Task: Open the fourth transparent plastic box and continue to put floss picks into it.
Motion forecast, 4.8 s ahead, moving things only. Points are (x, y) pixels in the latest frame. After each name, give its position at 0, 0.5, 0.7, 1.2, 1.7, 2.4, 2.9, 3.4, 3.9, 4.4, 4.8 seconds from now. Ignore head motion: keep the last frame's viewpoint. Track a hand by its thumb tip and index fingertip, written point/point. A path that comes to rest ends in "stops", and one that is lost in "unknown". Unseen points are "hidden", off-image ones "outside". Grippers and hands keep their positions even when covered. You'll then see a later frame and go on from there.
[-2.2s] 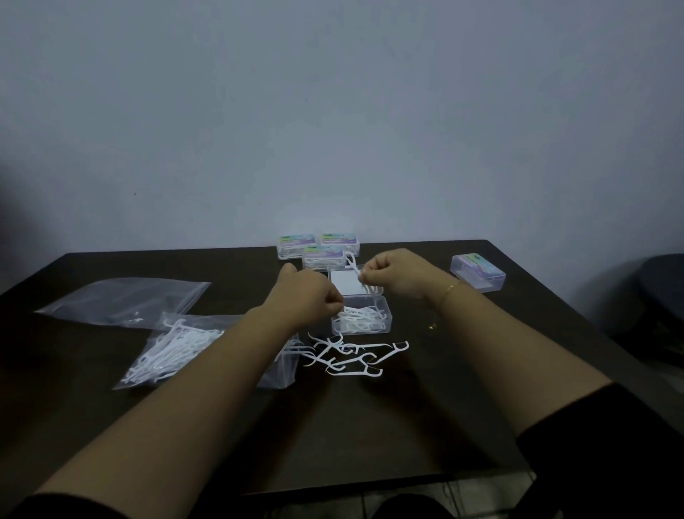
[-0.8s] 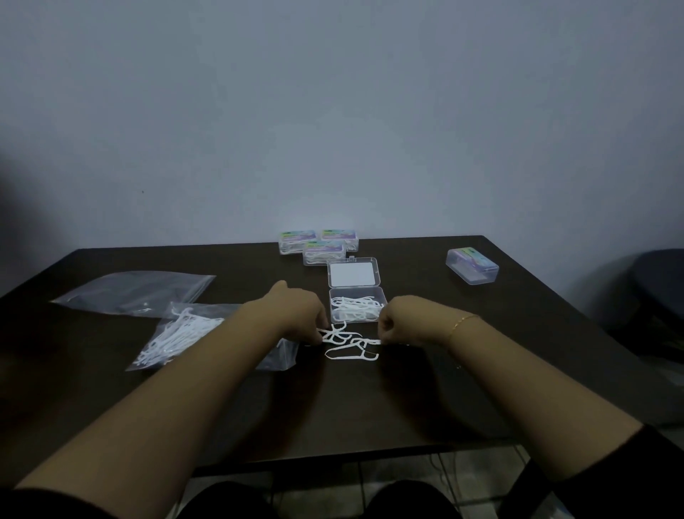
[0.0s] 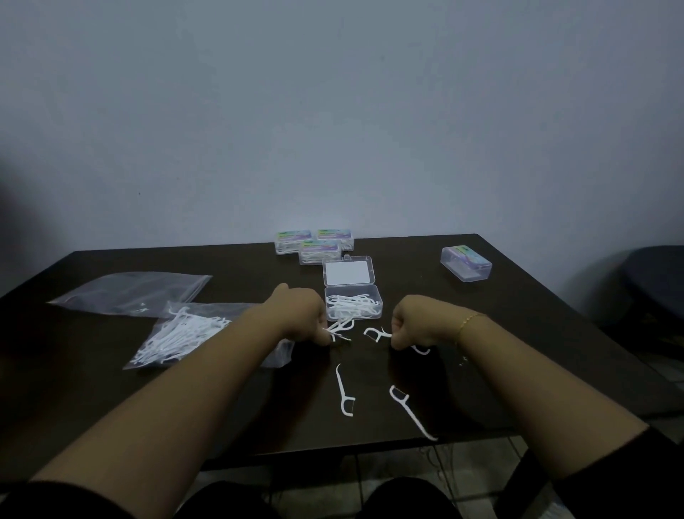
small bunch of white floss picks: (338, 329) (338, 289) (336, 272) (324, 261) (352, 296) hidden hidden hidden hidden hidden hidden
small bunch of white floss picks: (387, 336) (382, 272) (367, 266) (356, 298) hidden hidden hidden hidden hidden hidden hidden
white floss pick: (343, 393) (343, 393) (343, 393) (343, 393) (343, 393) (343, 393) (341, 374) (336, 355) (350, 292) (349, 299) hidden
white floss pick: (411, 413) (411, 413) (411, 413) (411, 413) (411, 413) (411, 413) (365, 371) (374, 351) (373, 359) (371, 349) (372, 353)
left hand: (332, 334)/(321, 331) (329, 302)/(326, 299) (326, 291)/(332, 283) (315, 273)/(316, 272) (346, 287)/(352, 286) (342, 351)/(350, 350) (335, 367)/(332, 364) (329, 353)/(322, 350) (349, 275)/(345, 274) (348, 287)/(344, 285) (324, 319)/(315, 308)
right hand: (390, 340)/(395, 340) (384, 279)/(385, 282) (373, 275)/(370, 276) (360, 289)/(357, 291) (382, 284)/(381, 285) (396, 387)/(382, 375) (373, 363)/(383, 377) (368, 347)/(378, 343) (370, 358)/(384, 351) (371, 342)/(377, 336) (369, 350)/(377, 340)

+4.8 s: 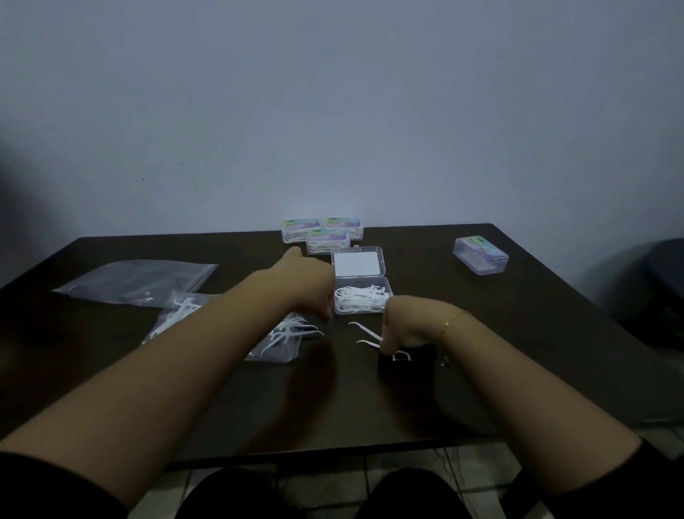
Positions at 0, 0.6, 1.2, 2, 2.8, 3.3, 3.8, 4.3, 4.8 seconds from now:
clear zip bag of floss picks: (198, 310) (198, 310) (198, 310) (185, 331) (207, 303) (216, 305) (211, 307) (201, 305) (185, 305)
white floss pick: (382, 348) (361, 276) hidden hidden hidden hidden hidden hidden hidden
white floss pick: (372, 334) (360, 271) hidden hidden hidden hidden hidden hidden hidden
left hand: (333, 312)/(324, 301) (342, 297)/(327, 295) (327, 310)/(326, 276) (216, 372)/(228, 289) (234, 318)/(243, 271) (237, 318)/(251, 266) (235, 321)/(251, 265) (229, 316)/(245, 260) (218, 318)/(233, 261)
right hand: (379, 346)/(387, 335) (364, 282)/(366, 284) (359, 286)/(352, 278) (293, 346)/(294, 319) (297, 340)/(294, 321) (301, 329)/(292, 311) (294, 339)/(293, 328) (297, 330)/(297, 327) (285, 333)/(285, 329)

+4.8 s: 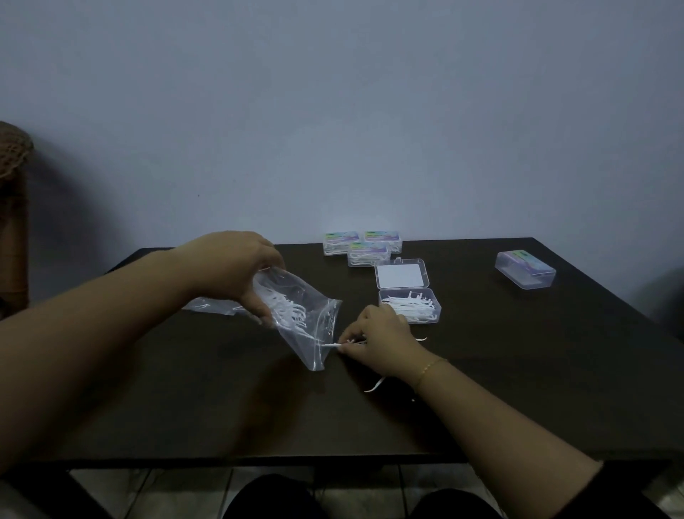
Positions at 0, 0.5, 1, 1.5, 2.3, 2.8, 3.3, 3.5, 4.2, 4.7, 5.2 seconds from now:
clear zip bag of floss picks: (286, 306) (287, 305) (281, 306) (287, 304) (280, 306) (269, 303) (262, 304) (264, 305) (242, 336) stops
pile of white floss picks: hidden (296, 314) (289, 316) (306, 323) (316, 332) (328, 339) (339, 346) (340, 346) (342, 350) (362, 348) (384, 351)
left hand: (279, 323)/(288, 271) (281, 318)/(285, 271) (277, 316)/(292, 267) (282, 313)/(292, 263) (277, 310)/(281, 267) (270, 304)/(272, 264) (268, 306)/(269, 267) (267, 306)/(269, 266) (233, 364)/(251, 296) (313, 357)/(321, 293) (403, 391)/(356, 367)
right hand: (335, 340)/(333, 337) (317, 334)/(315, 329) (341, 343)/(330, 328) (327, 342)/(327, 318) (318, 342)/(328, 320) (334, 332)/(333, 317) (347, 332)/(345, 326) (321, 341)/(321, 320) (335, 336)/(336, 323) (390, 332)/(375, 318) (403, 373)/(391, 343)

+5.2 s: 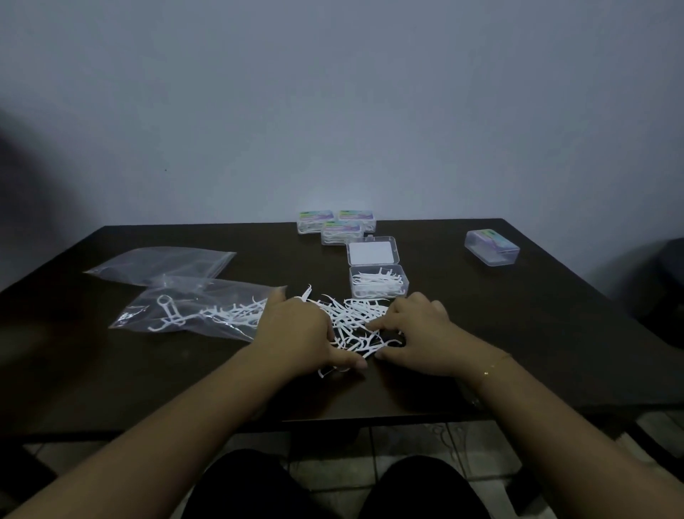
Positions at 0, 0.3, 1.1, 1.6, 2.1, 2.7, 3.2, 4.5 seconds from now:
pile of white floss picks: (353, 324) (355, 320) (351, 322) (351, 322) (351, 322) (351, 322) (351, 322) (346, 307)
small bunch of white floss picks: hidden (369, 339) (394, 281) (408, 229) (386, 246) (383, 274) hidden hidden
white floss pick: hidden (350, 342) (346, 290) (375, 250) (362, 266) hidden hidden hidden
left hand: (368, 360)/(325, 340) (348, 332)/(333, 340) (338, 292)/(336, 302) (377, 250)/(376, 250) (362, 258)/(364, 246) (365, 268)/(365, 265) (356, 270)/(353, 277) (350, 312)/(342, 314)
right hand: (369, 344)/(358, 316) (362, 336)/(357, 328) (398, 281)/(396, 293) (413, 229)/(403, 235) (392, 246)/(385, 252) (393, 264)/(385, 257) (380, 281)/(381, 283) (399, 287)/(401, 295)

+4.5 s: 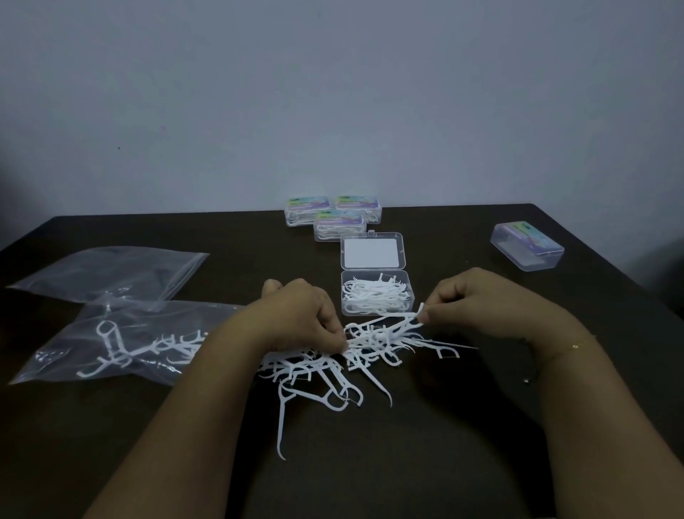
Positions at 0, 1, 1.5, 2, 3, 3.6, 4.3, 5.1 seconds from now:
small bunch of white floss picks: (406, 320) (381, 288) hidden hidden hidden hidden hidden hidden
small bunch of white floss picks: (348, 349) (343, 252) (365, 281) hidden hidden hidden hidden hidden
white floss pick: hidden hidden hidden hidden hidden (376, 321) (364, 274) (364, 291)
left hand: (348, 343)/(338, 347) (340, 261)/(340, 269) (367, 265)/(363, 253) (345, 272)/(342, 278) (390, 339)/(385, 302) (369, 322)/(359, 324) (358, 272)/(359, 266) (379, 299)/(353, 296)
right hand: (415, 314)/(417, 323) (390, 281)/(383, 272) (404, 266)/(398, 261) (393, 282)/(389, 281) (416, 355)/(419, 343) (399, 347)/(392, 311) (410, 339)/(413, 334) (384, 272)/(379, 264)

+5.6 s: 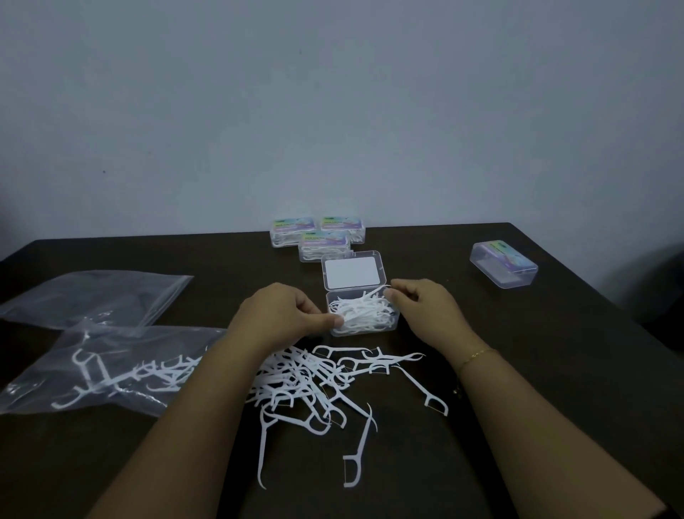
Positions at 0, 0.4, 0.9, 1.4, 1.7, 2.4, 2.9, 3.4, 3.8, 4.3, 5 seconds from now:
small bunch of white floss picks: hidden hidden hidden hidden hidden (375, 361) (380, 354) (385, 343) (393, 283) (363, 303) (364, 302)
white floss pick: hidden hidden hidden hidden hidden hidden (336, 365) (341, 355) (337, 316) (314, 255) (345, 259)
left hand: (347, 317)/(323, 326) (344, 313)/(324, 324) (344, 296)/(343, 300) (326, 281)/(323, 270) (341, 285)/(342, 270) (349, 402)/(347, 334) (338, 365)/(336, 342) (345, 359)/(331, 354) (340, 319)/(337, 313) (311, 267)/(310, 264) (334, 271)/(332, 262)
right hand: (388, 287)/(385, 291) (384, 295)/(381, 291) (380, 296)/(375, 304) (383, 278)/(378, 275) (391, 273)/(388, 267) (384, 371)/(379, 340) (395, 352)/(396, 357) (399, 358)/(401, 361) (393, 293)/(393, 298) (363, 291)/(359, 296) (370, 287)/(358, 278)

